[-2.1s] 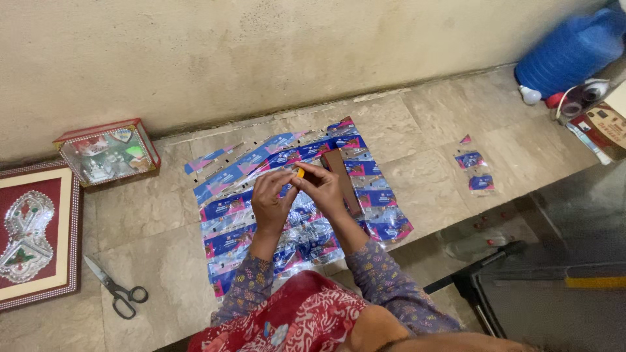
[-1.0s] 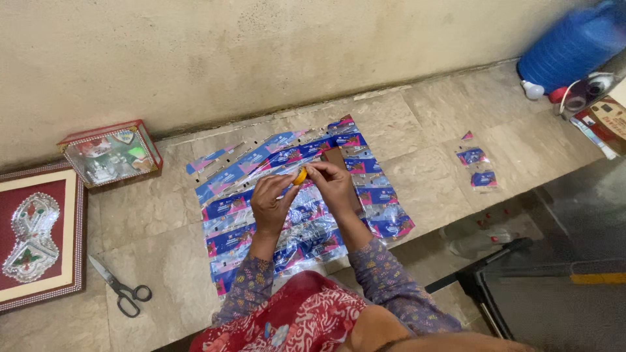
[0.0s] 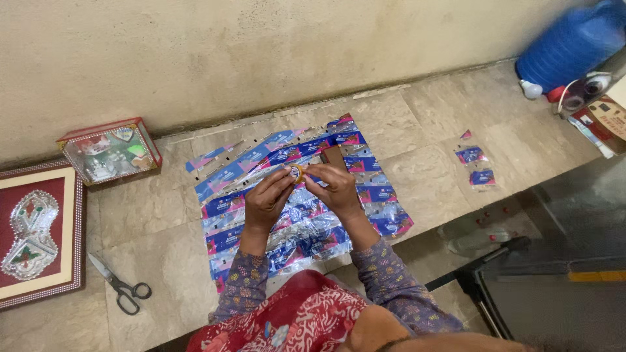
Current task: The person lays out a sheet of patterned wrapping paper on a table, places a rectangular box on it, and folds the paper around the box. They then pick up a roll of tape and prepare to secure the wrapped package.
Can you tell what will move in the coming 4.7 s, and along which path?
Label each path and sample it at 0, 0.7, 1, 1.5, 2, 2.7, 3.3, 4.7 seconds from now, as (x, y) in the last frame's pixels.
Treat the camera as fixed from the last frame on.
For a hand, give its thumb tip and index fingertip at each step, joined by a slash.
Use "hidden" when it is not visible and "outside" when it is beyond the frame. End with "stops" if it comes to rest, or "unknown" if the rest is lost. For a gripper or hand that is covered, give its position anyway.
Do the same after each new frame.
left hand: (294, 186)/(292, 176) (300, 185)/(298, 177) (301, 185)/(298, 176) (306, 187)/(302, 177) stops

